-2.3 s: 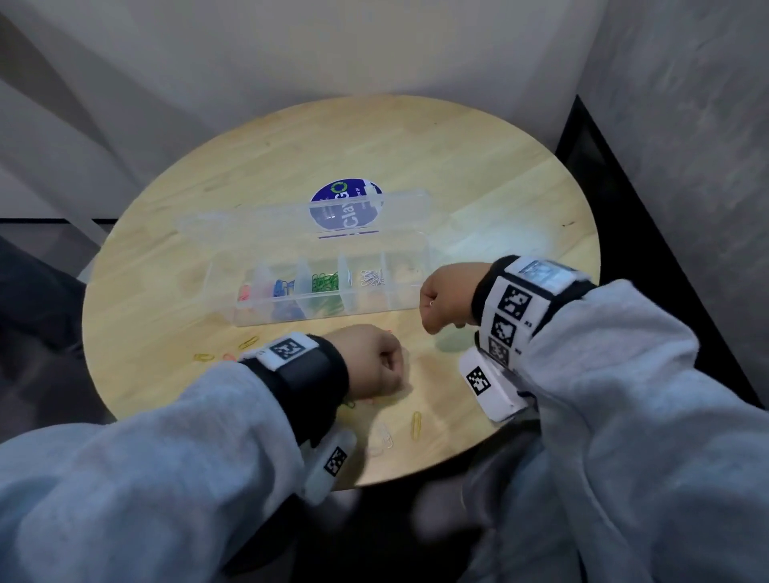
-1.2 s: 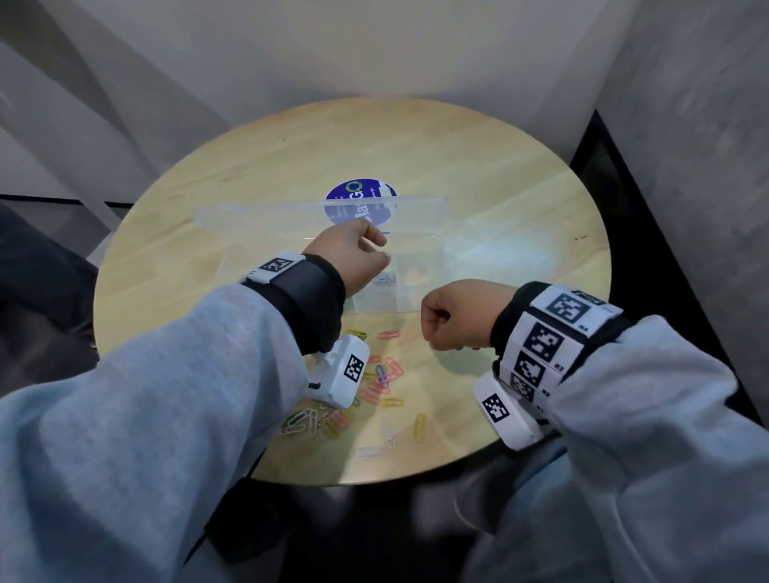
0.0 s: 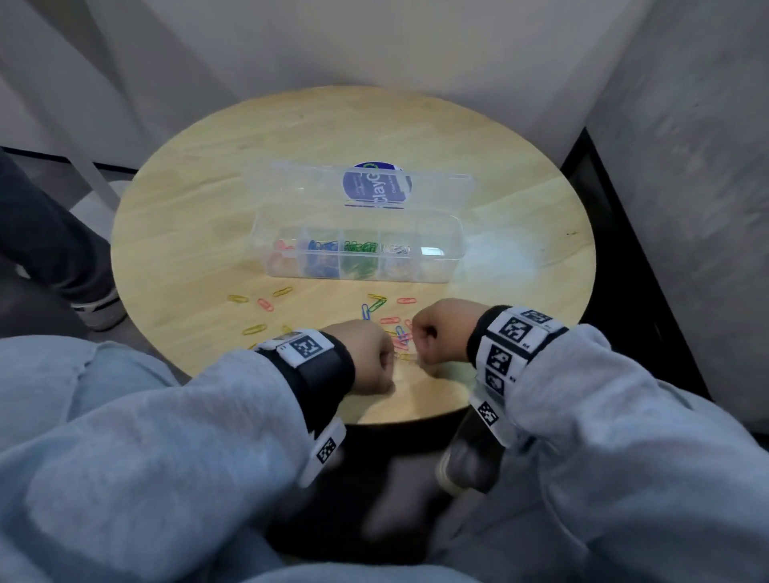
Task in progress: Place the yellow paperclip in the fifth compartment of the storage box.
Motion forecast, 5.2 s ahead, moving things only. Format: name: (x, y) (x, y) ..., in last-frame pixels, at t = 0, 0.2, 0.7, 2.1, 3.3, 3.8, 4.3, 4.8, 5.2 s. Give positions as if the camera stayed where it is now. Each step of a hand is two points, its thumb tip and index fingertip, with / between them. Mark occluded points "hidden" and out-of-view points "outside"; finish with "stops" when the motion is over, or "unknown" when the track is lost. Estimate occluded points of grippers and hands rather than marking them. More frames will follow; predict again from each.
bunch of white paperclips: hidden hidden hidden (279, 295) hidden (312, 317) (283, 294) hidden hidden
bunch of white paperclips: hidden hidden hidden hidden (366, 335) (386, 313) (379, 319) (398, 308) (413, 299)
left hand: (393, 382)/(383, 377) (349, 322)/(340, 316) (314, 342)/(317, 338) (300, 285)/(294, 273) (299, 349)/(299, 351) (315, 321)/(298, 314) (299, 280)/(306, 273) (322, 344)/(326, 335) (320, 348)/(316, 332)
right hand: (424, 346)/(427, 350) (424, 326)/(431, 321) (381, 324)/(375, 329) (351, 359)/(345, 347) (368, 350)/(354, 346) (366, 329)/(373, 327) (367, 308)/(356, 305) (343, 375)/(333, 366) (355, 368)/(351, 369)

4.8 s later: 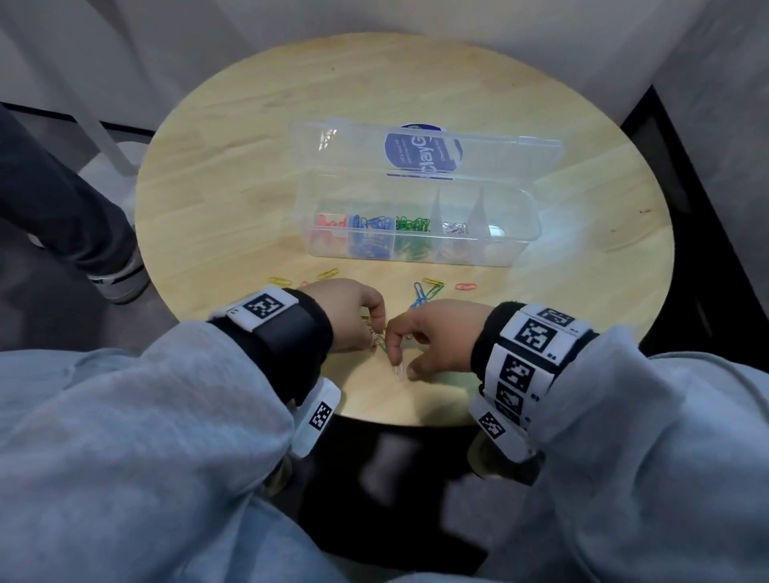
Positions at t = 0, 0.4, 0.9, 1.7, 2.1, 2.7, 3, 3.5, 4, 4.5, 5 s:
bunch of white paperclips: (471, 300) (490, 290) (514, 277) (483, 208) hidden hidden hidden hidden hidden hidden hidden
bunch of yellow paperclips: hidden hidden hidden hidden hidden hidden hidden hidden hidden (412, 313) (388, 295)
bunch of yellow paperclips: hidden hidden hidden hidden hidden hidden hidden hidden (485, 364) (502, 333) (522, 298)
left hand: (378, 336)/(381, 326) (374, 340)/(370, 322) (373, 330)/(370, 323) (388, 278)/(374, 273) (451, 215)/(442, 212) (465, 192)/(481, 177) (435, 315)/(447, 312) (431, 354)/(439, 350) (424, 328)/(427, 330) (408, 303)/(436, 310) (450, 342)/(460, 342)
right hand: (404, 372)/(392, 361) (415, 363)/(411, 364) (478, 269)/(495, 258) (497, 211)/(474, 196) (534, 220)/(518, 206) (520, 332)/(503, 321) (529, 370)/(488, 349) (499, 373)/(464, 359) (484, 359)/(484, 355) (513, 284)/(506, 278) (483, 263)/(508, 284)

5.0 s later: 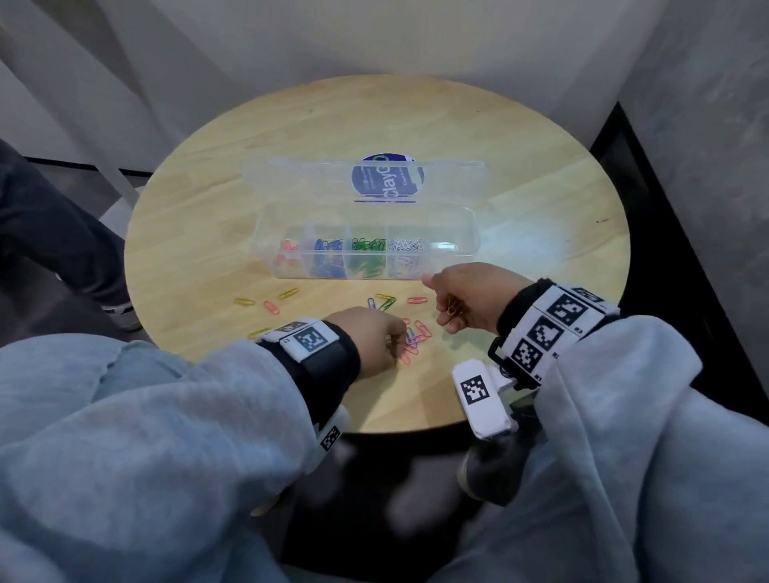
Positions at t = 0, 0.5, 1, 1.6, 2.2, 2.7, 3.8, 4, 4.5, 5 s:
bunch of yellow paperclips: (328, 309) (306, 294) (284, 279) hidden hidden (321, 319) hidden hidden hidden (267, 258)
bunch of yellow paperclips: (454, 308) hidden hidden (419, 298) (421, 300) (423, 302) hidden hidden hidden (397, 291)
left hand: (395, 352)/(402, 351) (357, 313)/(345, 303) (304, 256)/(310, 260) (325, 334)/(342, 330) (335, 323)/(328, 319) (341, 310)/(353, 315) (350, 343)/(339, 331) (364, 326)/(341, 320) (350, 326)/(346, 324) (285, 251)/(305, 244)
right hand: (419, 276)/(438, 294) (399, 326)/(393, 324) (398, 330)/(401, 331) (406, 298)/(391, 294) (392, 305)/(409, 289) (383, 292)/(401, 293) (419, 307)/(411, 308) (408, 316)/(411, 313) (401, 305)/(402, 295) (392, 269)/(375, 279)

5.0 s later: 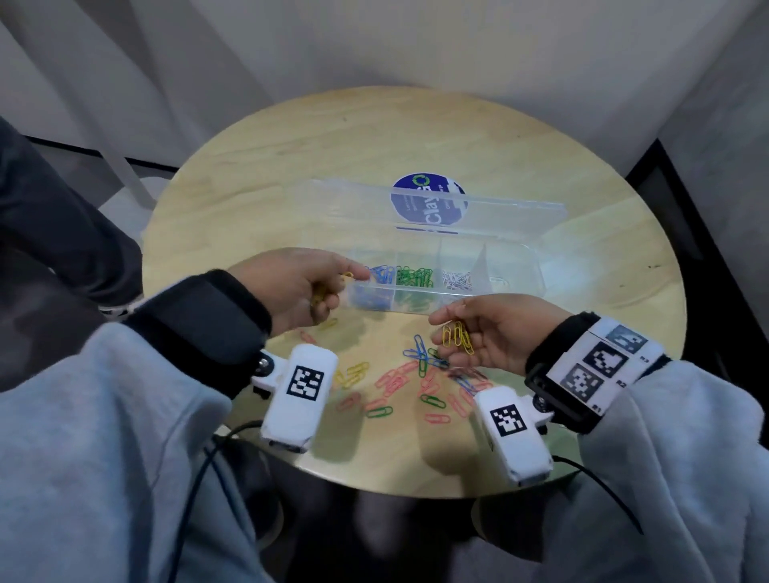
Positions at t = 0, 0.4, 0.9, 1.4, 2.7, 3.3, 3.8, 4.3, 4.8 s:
bunch of yellow paperclips: (320, 292) hidden hidden hidden (248, 289) hidden hidden (273, 329) hidden
bunch of yellow paperclips: (458, 337) (429, 335) hidden hidden (386, 348) hidden hidden hidden (421, 345)
left hand: (339, 284)/(365, 279) (273, 270)/(271, 289) (295, 372)/(292, 356) (297, 380)/(299, 371) (271, 278)/(282, 282) (280, 310)/(264, 311) (279, 344)/(279, 337) (285, 326)/(282, 326) (311, 390)/(310, 383)
right hand: (451, 310)/(434, 322) (396, 314)/(407, 317) (358, 382)/(358, 359) (360, 380)/(362, 376) (375, 337)/(363, 339) (325, 367)/(323, 313) (339, 347)/(331, 343) (348, 367)/(348, 367) (412, 344)/(404, 331)

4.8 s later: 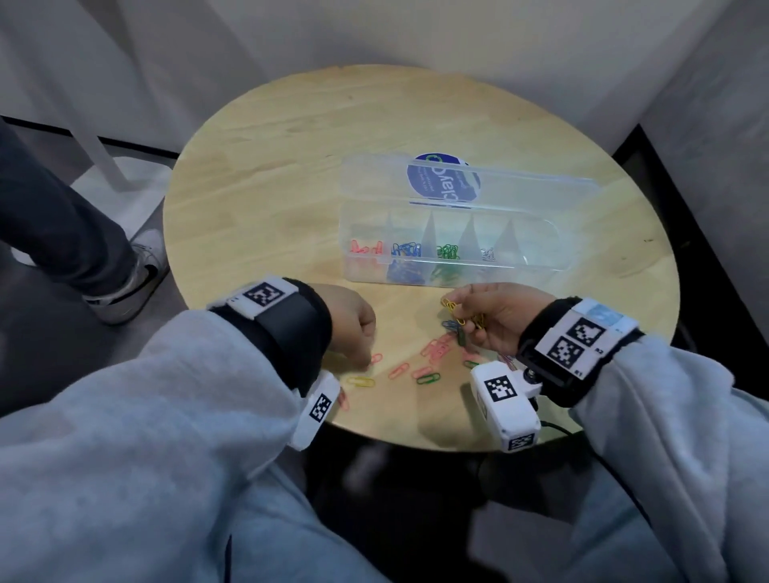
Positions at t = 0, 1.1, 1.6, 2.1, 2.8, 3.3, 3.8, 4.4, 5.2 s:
bunch of yellow paperclips: (466, 314) (548, 254) (546, 232) (536, 257) stops
bunch of blue paperclips: hidden hidden hidden hidden (463, 321) (463, 326) hidden hidden (373, 281)
left hand: (366, 360)/(366, 353) (382, 274)/(381, 261) (454, 233)/(477, 232) (538, 232)/(552, 212) (441, 311)/(449, 303) (451, 322)/(453, 312) (452, 332)/(450, 326) (410, 292)/(427, 281) (369, 271)/(387, 271)
right hand: (455, 314)/(451, 301) (553, 270)/(534, 236) (559, 241)/(534, 212) (598, 243)/(580, 235) (526, 324)/(511, 331) (507, 347)/(503, 344) (514, 350)/(513, 352) (502, 316)/(497, 313) (494, 327)/(483, 325)

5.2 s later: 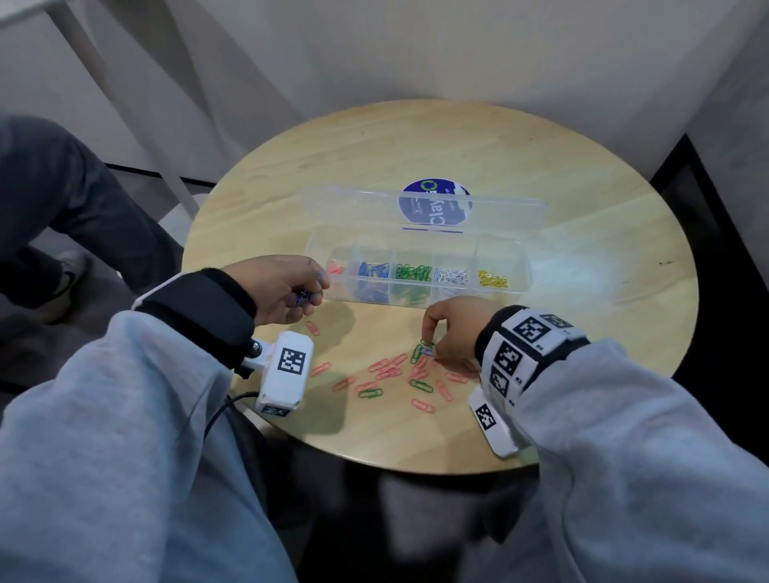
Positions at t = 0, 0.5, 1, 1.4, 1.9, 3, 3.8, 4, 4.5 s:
bunch of blue paperclips: (302, 297) (318, 301) (293, 279) (329, 241) hidden hidden hidden hidden hidden
green paperclip: (370, 393) (370, 393) (370, 393) (370, 393) (370, 393) hidden hidden hidden (363, 309)
left hand: (312, 289)/(321, 288) (331, 294)/(345, 295) (292, 277)/(323, 263) (332, 232)/(348, 227) (361, 285)/(377, 284) (384, 339)/(396, 328) (419, 379)/(428, 379) (411, 372)/(415, 374) (368, 305)/(375, 292)
right hand: (442, 348)/(428, 345) (440, 359)/(442, 362) (439, 313)/(431, 314) (390, 251)/(375, 233) (430, 319)/(422, 315) (434, 350)/(438, 352) (464, 332)/(460, 337) (456, 370)/(449, 358) (462, 370)/(457, 369)

